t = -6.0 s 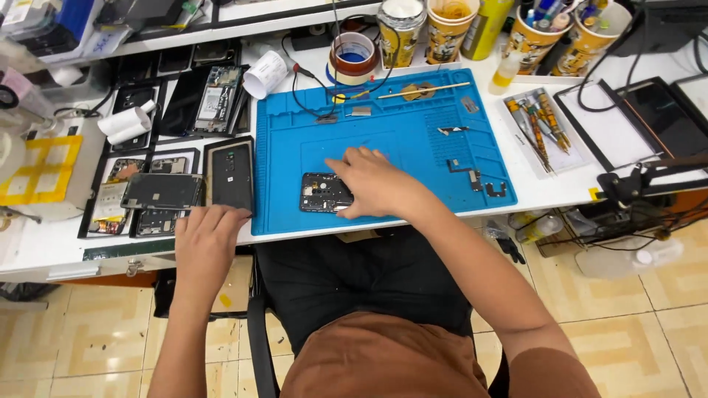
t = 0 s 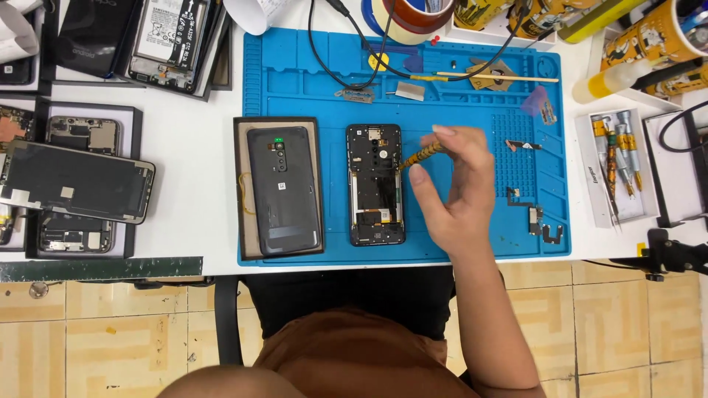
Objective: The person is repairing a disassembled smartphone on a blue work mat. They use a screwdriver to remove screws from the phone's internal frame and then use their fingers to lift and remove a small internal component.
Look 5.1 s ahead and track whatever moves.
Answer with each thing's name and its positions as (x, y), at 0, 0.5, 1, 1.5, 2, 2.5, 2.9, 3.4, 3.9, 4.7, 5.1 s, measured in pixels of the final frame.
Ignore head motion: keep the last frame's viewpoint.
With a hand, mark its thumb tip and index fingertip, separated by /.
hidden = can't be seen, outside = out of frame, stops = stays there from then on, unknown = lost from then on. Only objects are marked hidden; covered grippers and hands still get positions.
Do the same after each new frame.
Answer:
yellow patterned precision screwdriver: (421, 155) (435, 154) (436, 162) (428, 142) (425, 152) (434, 134) (439, 134) (407, 140) (383, 152) stops
right hand: (419, 163)/(440, 131) (425, 157)/(461, 118) (444, 164)/(452, 135) (415, 162)/(449, 122) (406, 167)/(444, 134) (415, 154)/(461, 109) (412, 152)/(474, 108) (390, 157)/(432, 120) (373, 162)/(385, 127) (404, 173)/(401, 147) (401, 175)/(402, 144)

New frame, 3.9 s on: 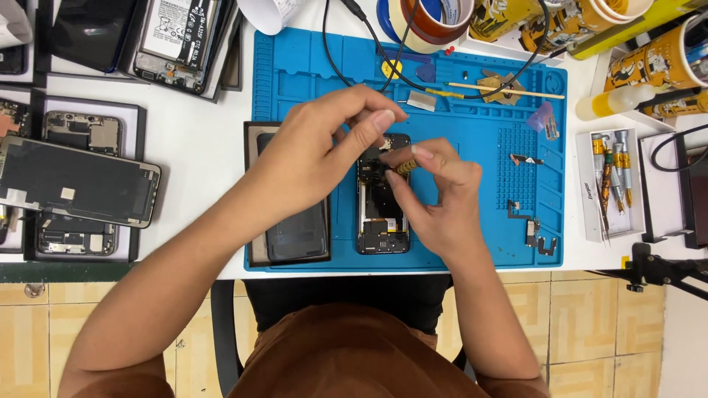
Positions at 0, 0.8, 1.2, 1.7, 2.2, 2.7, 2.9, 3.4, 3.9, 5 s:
yellow patterned precision screwdriver: (405, 167) (411, 173) (411, 171) (407, 160) (440, 152) (406, 157) (390, 174) (399, 177) (401, 173) (389, 181)
left hand: (388, 119)/(403, 119) (383, 126)/(418, 110) (395, 148)/(425, 88) (382, 102)/(385, 105) (362, 193)/(349, 192) (339, 159)/(321, 165) (353, 124)/(355, 119) (387, 151)/(418, 91) (385, 133)/(405, 71) (379, 139)/(414, 107)
right hand: (390, 173)/(412, 147) (426, 191)/(425, 166) (423, 193)/(427, 163) (393, 175)/(421, 138) (419, 163)/(485, 136) (387, 174)/(428, 138) (368, 184)/(403, 164) (418, 197)/(418, 171) (423, 191)/(417, 166) (397, 185)/(401, 158)

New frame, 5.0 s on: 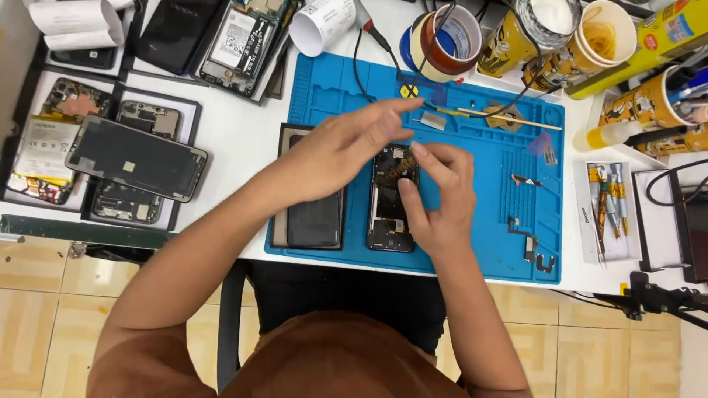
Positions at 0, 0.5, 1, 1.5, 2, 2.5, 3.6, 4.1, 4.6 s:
yellow patterned precision screwdriver: (400, 167) (434, 154) (416, 137) (393, 149) (399, 146) (400, 149) (398, 137) (427, 121) (407, 133)
left hand: (396, 110)/(425, 105) (376, 183)/(383, 162) (337, 180)/(341, 180) (331, 155)/(339, 139) (395, 123)/(419, 81) (372, 89)/(400, 69) (384, 119)/(386, 110) (365, 166)/(361, 162) (339, 164)/(334, 164)
right hand: (407, 174)/(412, 146) (423, 162)/(481, 126) (404, 149)/(443, 112) (381, 156)/(396, 130) (412, 157)/(409, 135) (414, 159)/(410, 134) (389, 153)/(409, 110) (411, 132)/(459, 88) (392, 144)/(423, 110)

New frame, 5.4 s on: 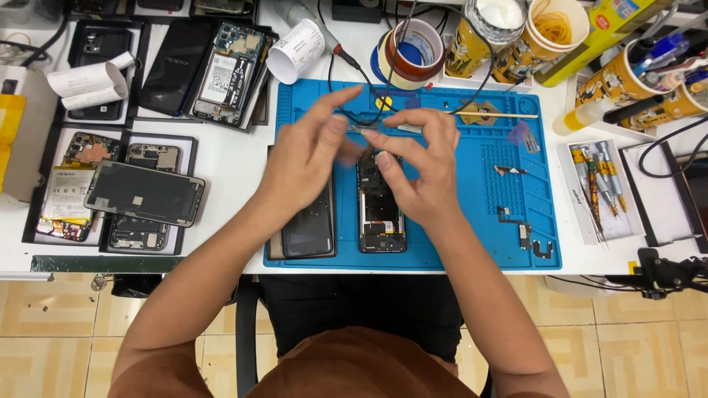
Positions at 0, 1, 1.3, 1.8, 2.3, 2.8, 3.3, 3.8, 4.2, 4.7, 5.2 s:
yellow patterned precision screwdriver: (370, 150) (371, 143) (370, 136) (391, 123) (380, 125) (374, 130) (361, 135) (366, 135) (373, 130) (373, 131) (397, 121)
left hand: (338, 113)/(363, 91) (319, 106)/(358, 103) (317, 94)/(346, 125) (351, 164)/(350, 161) (312, 176)/(310, 177) (324, 140)/(321, 152) (337, 112)/(364, 87) (327, 105)/(355, 92) (302, 100)/(356, 106) (354, 115)/(358, 79) (353, 160)/(359, 138)
right hand: (380, 151)/(363, 136) (378, 149)/(366, 125) (369, 147)/(368, 114) (379, 140)/(417, 87) (375, 136)/(396, 95) (369, 142)/(386, 108) (368, 141)/(362, 114) (381, 140)/(366, 116) (386, 132)/(375, 105) (379, 136)/(373, 110) (393, 130)/(426, 88)

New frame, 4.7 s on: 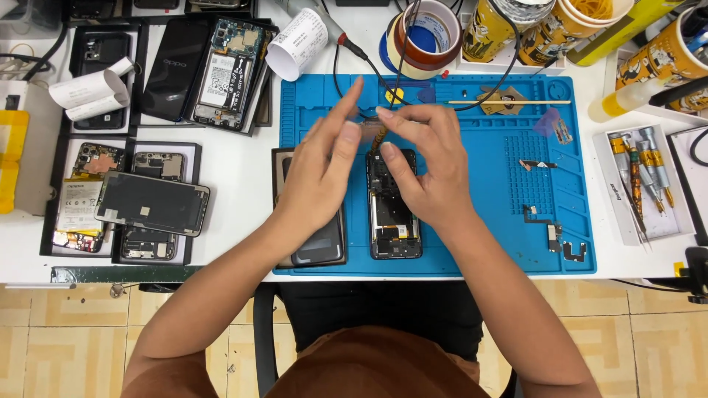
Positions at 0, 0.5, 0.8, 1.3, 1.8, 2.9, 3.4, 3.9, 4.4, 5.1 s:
yellow patterned precision screwdriver: (378, 137) (406, 124) (421, 118) (403, 126) (387, 142) (389, 140) (419, 123) (422, 118) (412, 131) (413, 141)
left hand: (353, 127)/(360, 80) (360, 166)/(366, 141) (338, 186)/(338, 183) (329, 176)/(326, 176) (357, 128)/(377, 83) (350, 128)/(372, 81) (377, 167)/(374, 159) (316, 194)/(324, 190) (362, 152)/(368, 150) (344, 116)/(379, 114)
right hand: (386, 142)/(377, 114) (401, 133)/(437, 85) (415, 127)/(447, 83) (398, 136)/(415, 102) (393, 150)/(390, 126) (388, 148)/(383, 121) (407, 135)/(455, 81) (417, 136)/(434, 90) (405, 142)/(416, 109) (423, 141)/(407, 121)

